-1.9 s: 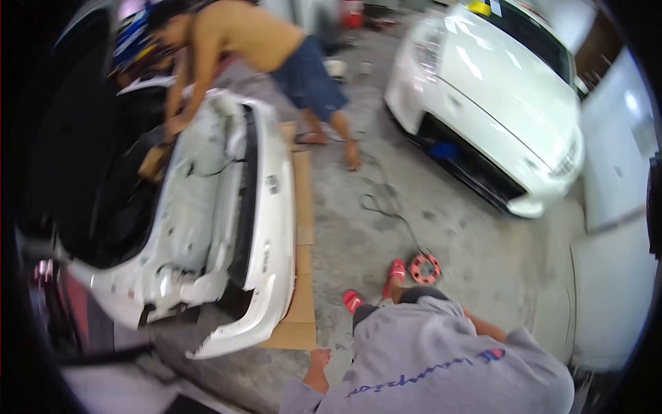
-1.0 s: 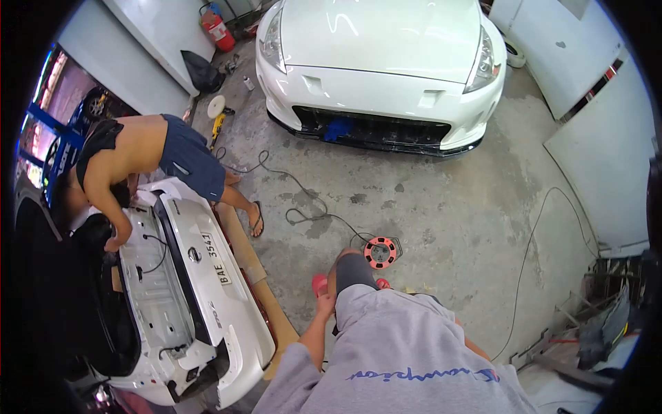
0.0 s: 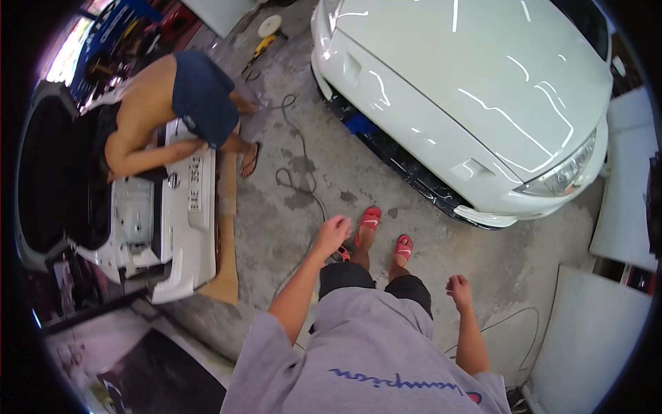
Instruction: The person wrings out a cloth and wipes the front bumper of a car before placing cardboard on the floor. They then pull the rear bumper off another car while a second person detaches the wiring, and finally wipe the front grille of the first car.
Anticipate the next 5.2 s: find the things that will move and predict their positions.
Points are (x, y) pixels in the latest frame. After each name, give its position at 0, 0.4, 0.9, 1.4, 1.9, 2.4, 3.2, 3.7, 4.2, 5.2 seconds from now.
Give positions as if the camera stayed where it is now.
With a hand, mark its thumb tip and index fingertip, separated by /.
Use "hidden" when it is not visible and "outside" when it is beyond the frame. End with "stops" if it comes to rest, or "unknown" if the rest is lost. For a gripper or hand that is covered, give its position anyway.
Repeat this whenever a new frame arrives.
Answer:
blue cloth: (359, 124) (359, 124) (359, 124) (359, 124) (373, 130) (326, 134) (350, 117) (370, 126) (387, 167) (369, 130)
left hand: (348, 219)/(349, 225) (331, 339)/(333, 344) (336, 295)/(333, 309) (368, 141)/(360, 132) (371, 130)/(371, 124) (337, 133)/(332, 129) (358, 115)/(355, 111) (378, 127)/(376, 121) (391, 161)/(391, 158) (378, 128)/(376, 121)
right hand: (452, 278)/(449, 281) (444, 275)/(444, 279) (434, 262)/(438, 267) (391, 205)/(392, 206) (405, 204)/(406, 197) (403, 212)/(401, 203) (405, 207)/(407, 199) (405, 215)/(408, 208) stops

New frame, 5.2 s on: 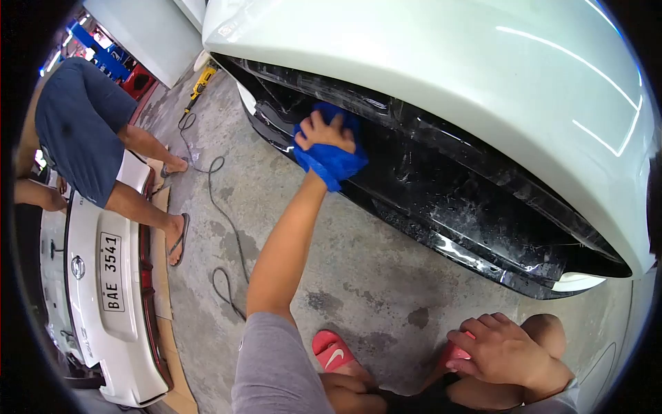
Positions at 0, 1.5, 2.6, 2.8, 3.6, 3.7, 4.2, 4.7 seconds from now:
blue cloth: (331, 147) (339, 153) (421, 226) (358, 202) (461, 264) (470, 285) (490, 271) (398, 294)
left hand: (348, 134)/(342, 120) (350, 134)/(350, 122) (429, 227)/(423, 211) (336, 176)/(316, 175) (469, 282)/(465, 269) (466, 291)/(468, 272) (418, 268)/(416, 240) (450, 276)/(444, 252)
right hand: (454, 367)/(457, 341) (423, 342)/(433, 316) (417, 398)/(421, 374) (433, 402)/(431, 376) (418, 404)/(410, 380) (422, 395)/(422, 363) (553, 276)/(557, 248) (460, 363)/(445, 353)

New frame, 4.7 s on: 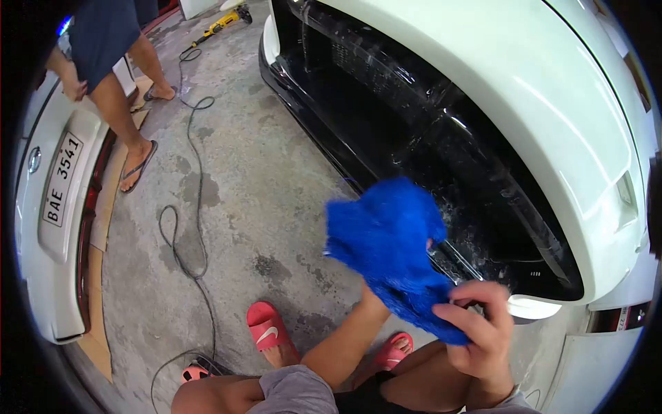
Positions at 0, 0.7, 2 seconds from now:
blue cloth: (393, 248) (313, 123) (351, 178)
left hand: (434, 250)/(430, 229) (319, 116)/(314, 102) (342, 179)/(342, 179)
right hand: (441, 331)/(436, 311) (430, 355)/(432, 328) (420, 346)/(417, 318)

